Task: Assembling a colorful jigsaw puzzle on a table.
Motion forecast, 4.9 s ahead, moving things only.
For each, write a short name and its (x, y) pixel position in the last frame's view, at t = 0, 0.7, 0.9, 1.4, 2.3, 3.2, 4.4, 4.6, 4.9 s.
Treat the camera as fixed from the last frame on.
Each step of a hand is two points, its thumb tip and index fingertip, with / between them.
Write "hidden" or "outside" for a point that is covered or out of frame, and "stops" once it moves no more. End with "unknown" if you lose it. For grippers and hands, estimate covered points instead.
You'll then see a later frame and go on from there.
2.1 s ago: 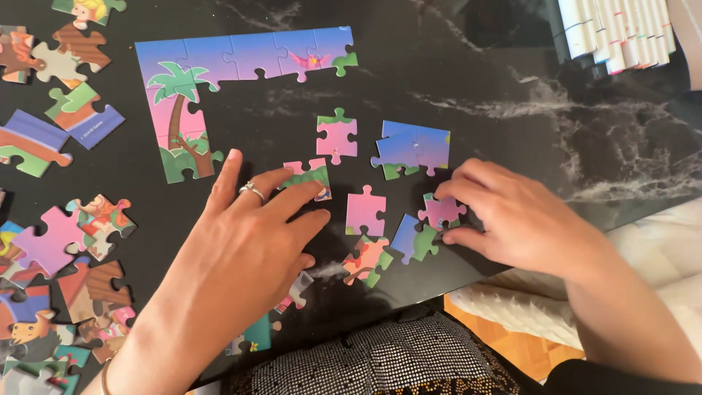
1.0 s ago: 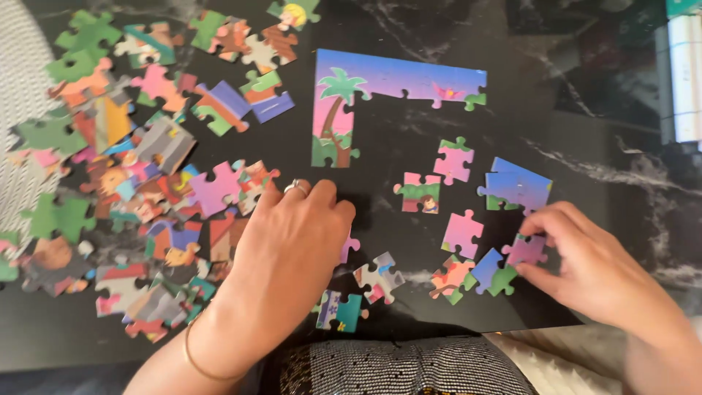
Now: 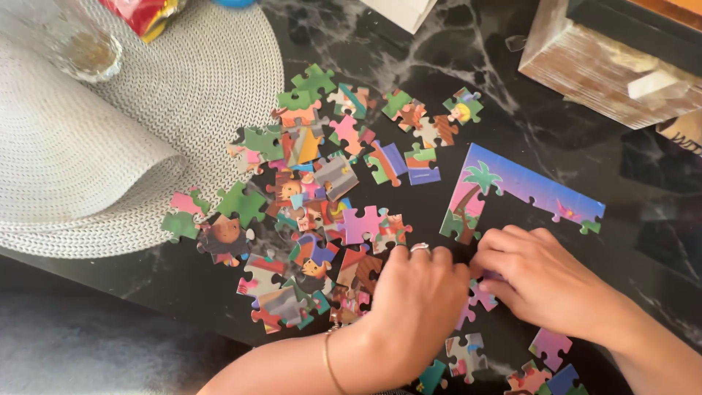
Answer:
pink puzzle piece with teal tips: (483, 294) (480, 317) (479, 320) (487, 330) (487, 330) (487, 330) hidden hidden hidden
pink-purple puzzle piece: (361, 225) (361, 225) (361, 225) (361, 225) (385, 225) (619, 296) (579, 287) (576, 281) (578, 278)
blue edge puzzle piece with green bush: (621, 325) (621, 325) (621, 325) (621, 325) (621, 325) (621, 325) (621, 325) (598, 324) (596, 311)
left hand: (442, 292)/(442, 283) (440, 308)/(431, 289) (455, 295)/(430, 282) (416, 280)/(413, 262) (308, 207)/(306, 206) (467, 309)/(501, 296) (542, 344)/(564, 315) (540, 335)/(569, 306) (541, 340)/(560, 289)
right hand: (487, 291)/(481, 275) (488, 314)/(477, 291) (484, 319)/(475, 294) (448, 253)/(427, 227) (402, 221)/(391, 206) (626, 304)/(621, 279) (598, 303)/(602, 281) (592, 298)/(598, 278) (603, 314)/(611, 298)

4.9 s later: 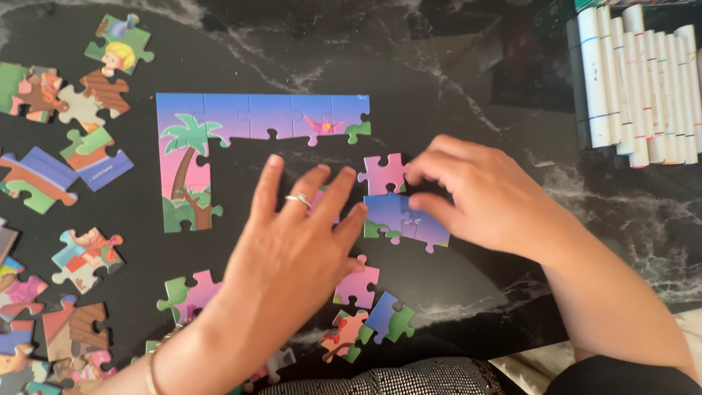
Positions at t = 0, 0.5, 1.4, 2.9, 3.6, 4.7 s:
pink-purple puzzle piece: (384, 174) (387, 170) (393, 201) (398, 264) (398, 256) (391, 270)
blue corner puzzle piece: (424, 223) (423, 220) (407, 241) (407, 241) (407, 241) (392, 232)
blue edge puzzle piece with green bush: (384, 216) (359, 168) stops
plain pink puzzle piece: (358, 284) (358, 284) (344, 256) (340, 254) (342, 267) (342, 267)
left hand: (356, 267)/(356, 203) (338, 298)/(339, 246) (338, 283)/(322, 251) (334, 262)/(313, 243) (326, 268)/(318, 241) (369, 278)/(368, 266)
right hand: (414, 205)/(417, 182) (414, 233)/(428, 198) (397, 210)/(398, 194) (387, 270)/(400, 242) (418, 248)/(414, 228) (399, 205)/(428, 193)

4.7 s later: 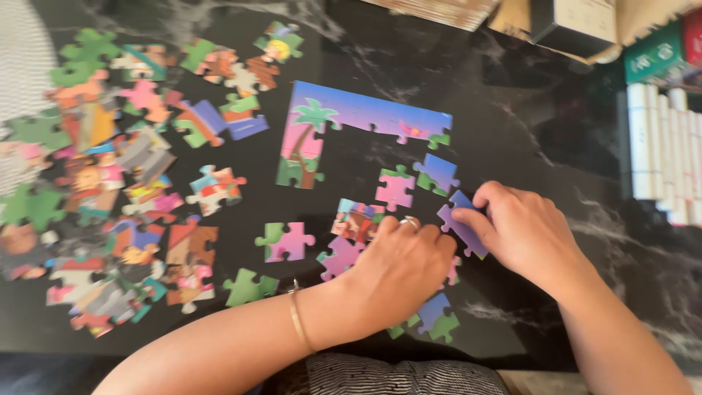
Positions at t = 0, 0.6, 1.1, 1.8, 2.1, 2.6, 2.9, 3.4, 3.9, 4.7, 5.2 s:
green puzzle piece with pink corner: hidden hidden hidden hidden hidden (183, 178) (183, 178) (207, 188) (361, 105) (440, 187) (418, 211)
blue corner puzzle piece: (465, 224) (440, 224) hidden hidden hidden hidden hidden hidden (468, 233) stops
yellow and grey puzzle piece: (92, 126) (92, 126) (92, 126) (147, 146) (174, 147) (200, 148) (215, 148) (223, 150) (231, 152) stops
grey striped puzzle piece: (145, 155) (145, 155) (178, 147) (227, 135) (244, 131) (223, 88) (227, 92) stops
beige and green puzzle piece: hidden hidden hidden (45, 155) (60, 161) stops
left hand: (432, 266)/(433, 256) (413, 265)/(414, 248) (173, 207)/(151, 180) (169, 209)/(127, 148) (207, 229)/(183, 160) outside outside (120, 182)/(113, 135) (133, 184)/(121, 140) (307, 216)/(315, 180) (298, 251)/(291, 220)
right hand: (459, 215)/(485, 210) (453, 233)/(443, 202) (251, 215)/(221, 172) (238, 199)/(193, 139) (244, 190)/(209, 115) (223, 201)/(177, 142) (234, 224)/(208, 173) (226, 218)/(205, 165) (369, 108)/(357, 78) (453, 201)/(435, 168) (432, 222)/(433, 195)

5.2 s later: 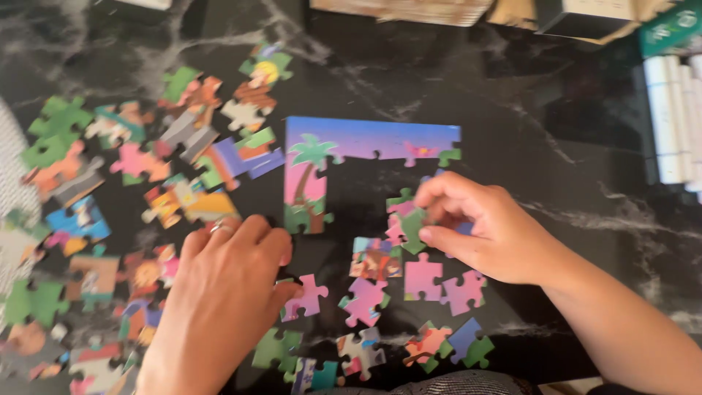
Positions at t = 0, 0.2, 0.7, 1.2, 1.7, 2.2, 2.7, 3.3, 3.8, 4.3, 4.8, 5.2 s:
green puzzle piece with pink corner: (410, 227) (388, 240) (364, 216) (439, 223) (421, 209) (403, 201) (419, 207) (450, 217) (433, 241) (440, 237) (436, 231) (455, 235)
plain pink puzzle piece: (422, 279) (422, 279) (422, 279) (422, 279) (422, 279) (422, 279) (422, 279) (423, 262) (410, 234) (413, 233) (419, 226) (428, 249)
pink puzzle piece with green tab: (386, 214) (386, 214) (386, 214) (386, 214) (386, 214) (369, 202) (376, 188) (370, 186) stops
left hand: (291, 288)/(278, 257) (264, 276)/(267, 242) (265, 279)/(269, 246) (316, 273)/(315, 250) (382, 291)/(369, 230) (378, 289)/(367, 229) (384, 279)/(384, 224) (402, 282)/(403, 253) (391, 243)/(384, 238) (399, 251)/(394, 230) (399, 242)/(396, 218) (397, 247)/(397, 223)
right hand: (427, 236)/(424, 207) (406, 243)/(419, 231) (391, 218)/(382, 199) (455, 213)/(440, 197) (432, 194)/(421, 181) (405, 191)/(396, 176) (414, 237)/(403, 192) (441, 235)/(438, 209) (438, 267)/(424, 247) (452, 270)/(431, 226) (440, 261)/(432, 235) (437, 254)/(452, 220)

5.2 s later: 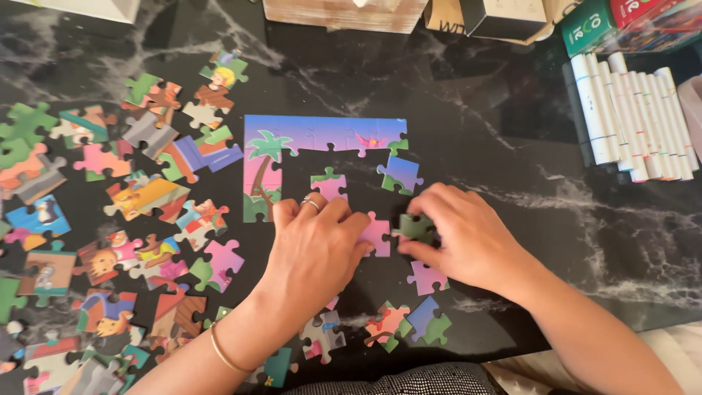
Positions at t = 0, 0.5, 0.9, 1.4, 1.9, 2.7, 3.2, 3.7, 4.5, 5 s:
green puzzle piece with pink corner: (415, 228) (398, 211) (388, 210) (404, 234) (412, 253) stops
blue edge puzzle piece with green bush: (400, 173) (400, 173) (400, 173) (400, 173) (404, 161) (414, 182) (420, 195) (417, 199) (409, 213) (403, 223)
plain pink puzzle piece: (375, 236) (384, 255) stops
pink puzzle piece with green tab: (328, 185) (328, 185) (328, 185) (328, 185) (367, 204) (366, 233) stops
pink and green puzzle piece with small face: hidden hidden (350, 239) (363, 242) (357, 272) stops
left hand: (365, 243)/(364, 220) (330, 281)/(348, 250) (341, 326)/(384, 312) (325, 258)/(346, 240) (357, 275)/(374, 221) (335, 234)/(353, 172) (336, 254)/(351, 230) (329, 239)/(345, 215) (42, 354)/(46, 308) (176, 348)/(162, 308)
right hand: (404, 248)/(416, 216) (386, 226)/(396, 199) (378, 221)/(388, 194) (398, 224)/(408, 192) (410, 205)/(407, 174) (444, 213)/(403, 205) (459, 198)/(426, 181) (473, 199)/(440, 185) (279, 263)/(253, 249) (258, 303)/(225, 277)

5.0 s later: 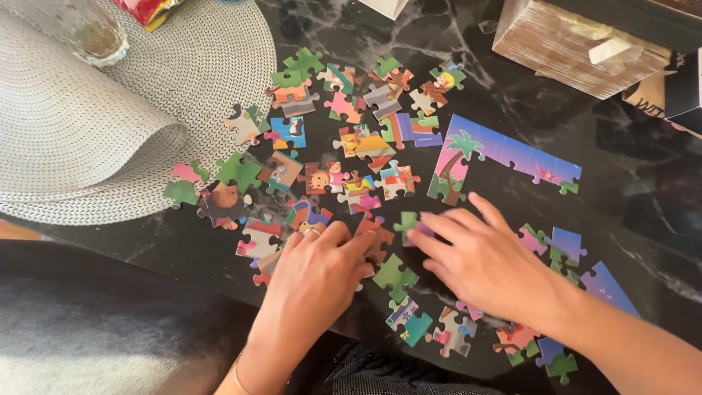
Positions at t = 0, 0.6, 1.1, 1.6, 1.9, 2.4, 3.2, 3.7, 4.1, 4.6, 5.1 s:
blue, brown and green edge puzzle piece: (397, 129) (397, 129) (397, 129) (394, 154) (414, 149) (593, 196) (569, 220) (594, 219) (558, 223) (485, 225) (448, 240)
left hand: (368, 268)/(374, 234) (378, 165)/(380, 162) (373, 151)/(364, 131) (381, 146)/(375, 130) (420, 130)/(410, 114) (593, 189)/(573, 180) (542, 214)/(550, 202) (547, 200)/(545, 193) (528, 189)/(502, 178) (404, 232)/(383, 213) (400, 261)/(392, 228)
right hand: (430, 267)/(412, 235) (431, 132)/(414, 108) (421, 172)/(425, 134) (413, 170)/(412, 141) (428, 164)/(417, 142) (604, 196)/(602, 199) (578, 218)/(592, 206) (606, 219)/(608, 213) (574, 228)/(566, 212) (497, 227)/(489, 207) (454, 238)/(460, 226)

